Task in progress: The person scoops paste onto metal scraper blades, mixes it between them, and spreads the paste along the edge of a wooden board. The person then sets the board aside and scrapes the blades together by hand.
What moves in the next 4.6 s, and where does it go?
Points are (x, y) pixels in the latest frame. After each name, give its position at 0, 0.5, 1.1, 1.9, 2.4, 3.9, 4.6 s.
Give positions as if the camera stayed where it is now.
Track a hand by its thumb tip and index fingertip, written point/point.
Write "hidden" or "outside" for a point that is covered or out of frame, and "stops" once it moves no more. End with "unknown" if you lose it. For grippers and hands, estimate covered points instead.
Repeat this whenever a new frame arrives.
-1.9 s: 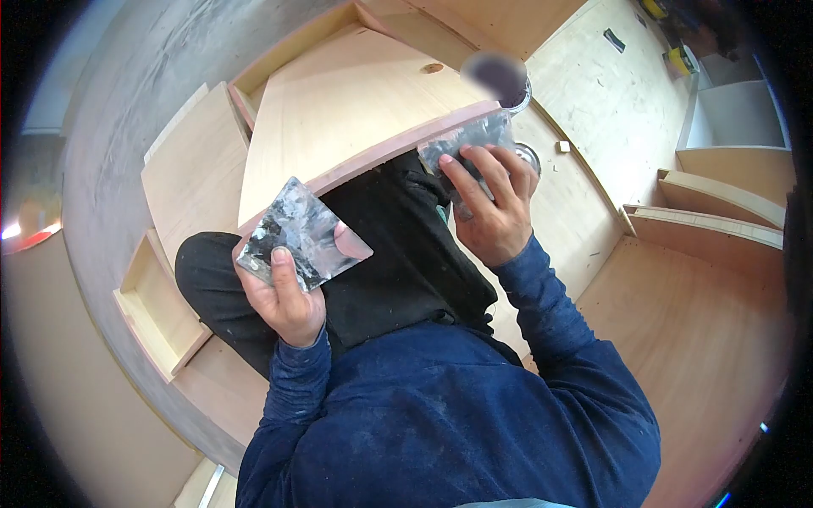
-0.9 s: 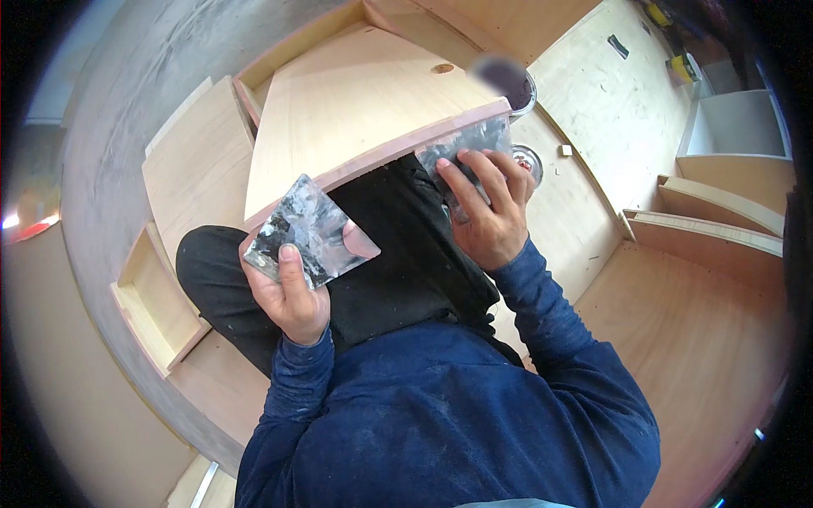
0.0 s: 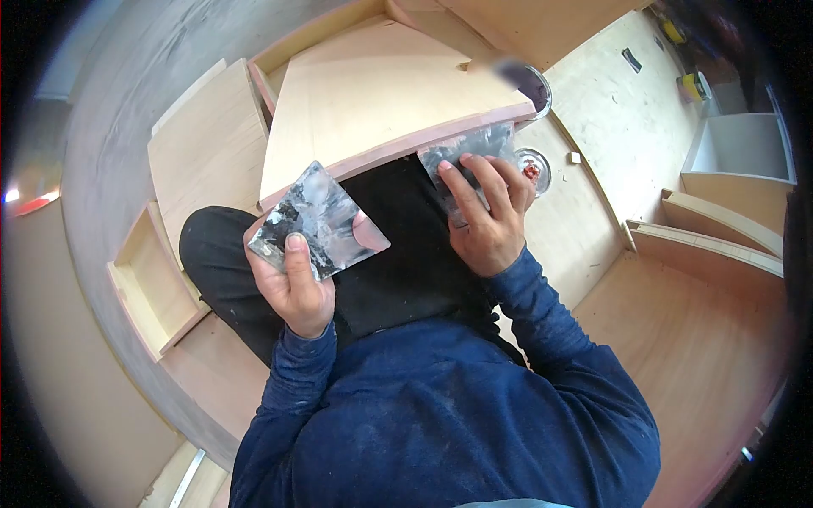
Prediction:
dark-stained metal scraper blade: (316, 225) (314, 221) (309, 221) (305, 217) (332, 216) (306, 161) (311, 154)
grey metal scraper blade: (467, 165) (463, 169) (477, 161) (472, 148) (419, 204) (528, 116) (528, 104)
left hand: (292, 235)/(280, 211) (286, 234)/(276, 207) (285, 230)/(273, 210) (280, 227)/(270, 207) (305, 217)/(306, 187) (275, 173)/(259, 153) (278, 163)/(267, 145)
right hand: (462, 205)/(445, 168) (458, 208)/(438, 167) (482, 208)/(449, 161) (493, 182)/(452, 145) (459, 253)/(406, 214) (552, 153)/(518, 112) (549, 138)/(518, 103)

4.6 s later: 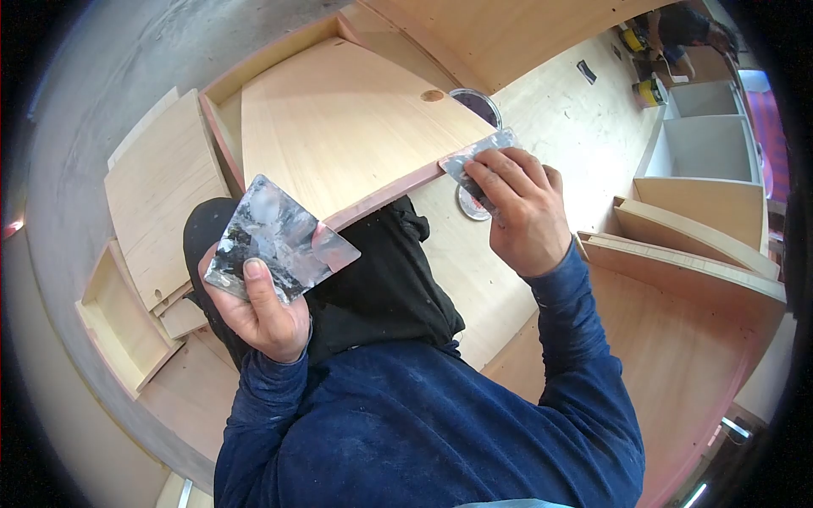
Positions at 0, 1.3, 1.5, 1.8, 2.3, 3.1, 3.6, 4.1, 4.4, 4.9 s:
grey metal scraper blade: (484, 168) (472, 172) (479, 182) (468, 174) (474, 187) (503, 171) (505, 160) (513, 156) (517, 167) (512, 156)
right hand: (503, 199)/(474, 169) (495, 204)/(459, 174) (500, 215)/(465, 183) (493, 213)/(455, 176) (496, 222)/(457, 187) (526, 205)/(493, 170) (526, 196)/(495, 160) (535, 189)/(506, 154) (538, 197)/(508, 163) (537, 190)/(506, 155)

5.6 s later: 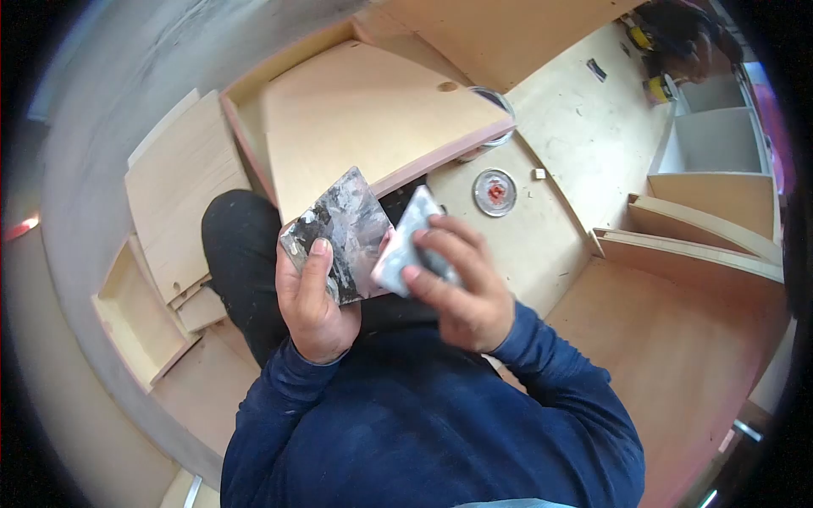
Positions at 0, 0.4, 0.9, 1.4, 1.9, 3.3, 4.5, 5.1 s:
dark-stained metal scraper blade: (339, 237) (301, 256) (213, 260) (203, 258) (209, 254) stops
grey metal scraper blade: (418, 248) (436, 248) (386, 267) (388, 221) (394, 224) (387, 225) (365, 235) (363, 237)
left hand: (318, 239)/(321, 212) (276, 272)/(259, 250) (202, 286)/(188, 266) (188, 276)/(173, 256) (193, 274)/(180, 253) (198, 271)/(186, 251) stops
right hand: (430, 289)/(402, 276) (458, 282)/(421, 260) (412, 307)/(369, 284) (419, 247)/(372, 217) (424, 248)/(377, 222) (421, 252)/(375, 220) (394, 264)/(346, 230) (396, 265)/(349, 230)

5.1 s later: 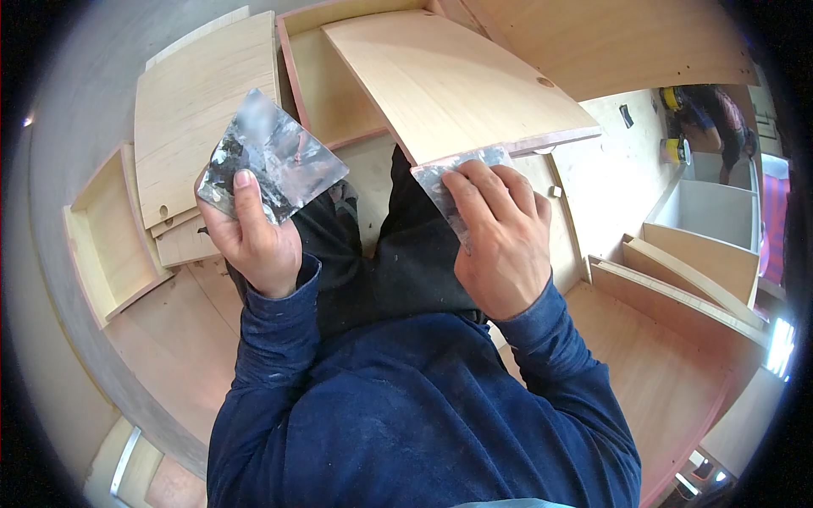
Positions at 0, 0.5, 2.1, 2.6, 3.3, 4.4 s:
grey metal scraper blade: (465, 189) (462, 197) (472, 199) (469, 195) (523, 175) (539, 175)
right hand: (486, 227)/(457, 177) (483, 233)/(454, 184) (493, 234)/(464, 188) (490, 232)/(462, 189) (540, 208)/(517, 167) (556, 211)/(536, 168)

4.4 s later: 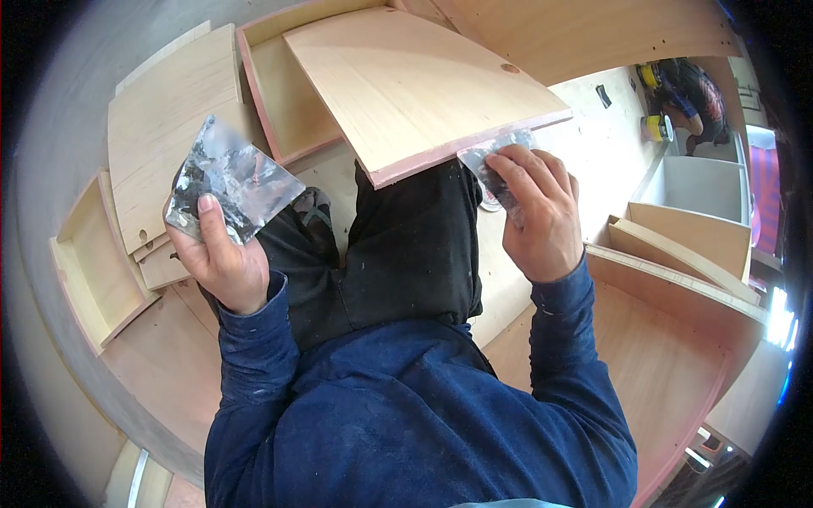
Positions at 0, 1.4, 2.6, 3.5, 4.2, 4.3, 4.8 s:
dark-stained metal scraper blade: hidden (228, 182) (225, 184) (225, 184) (225, 185) (227, 185) (325, 222)
grey metal scraper blade: (499, 168) (472, 172) (444, 190) (425, 192) (420, 193) (427, 210) (404, 256)
right hand: (522, 203)/(494, 161) (495, 208)/(461, 165) (470, 226)/(434, 180) (448, 230)/(412, 183) (441, 234)/(403, 188) (449, 246)/(411, 200) (414, 301)/(387, 293)

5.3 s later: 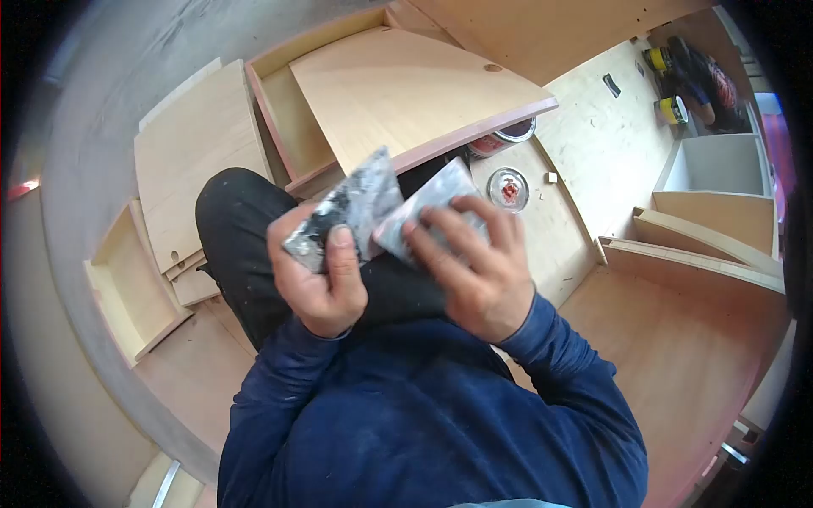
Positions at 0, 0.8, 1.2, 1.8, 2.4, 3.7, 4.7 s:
dark-stained metal scraper blade: (347, 216) (254, 209) (257, 207) (258, 208) (257, 209) (310, 235) (220, 250)
grey metal scraper blade: (436, 218) (508, 140) (511, 147) (511, 151) (507, 154) (392, 253) (371, 249)
left hand: (335, 230)/(309, 204) (235, 217)/(222, 200) (237, 216)/(224, 201) (238, 217)/(225, 203) (239, 215)/(223, 204) (289, 243)/(292, 212) (182, 270)/(171, 231)
right hand: (457, 261)/(418, 230) (525, 171)/(500, 135) (531, 177)/(504, 144) (533, 182)/(504, 147) (530, 185)/(499, 151) (406, 309)/(366, 289) (397, 294)/(355, 262)

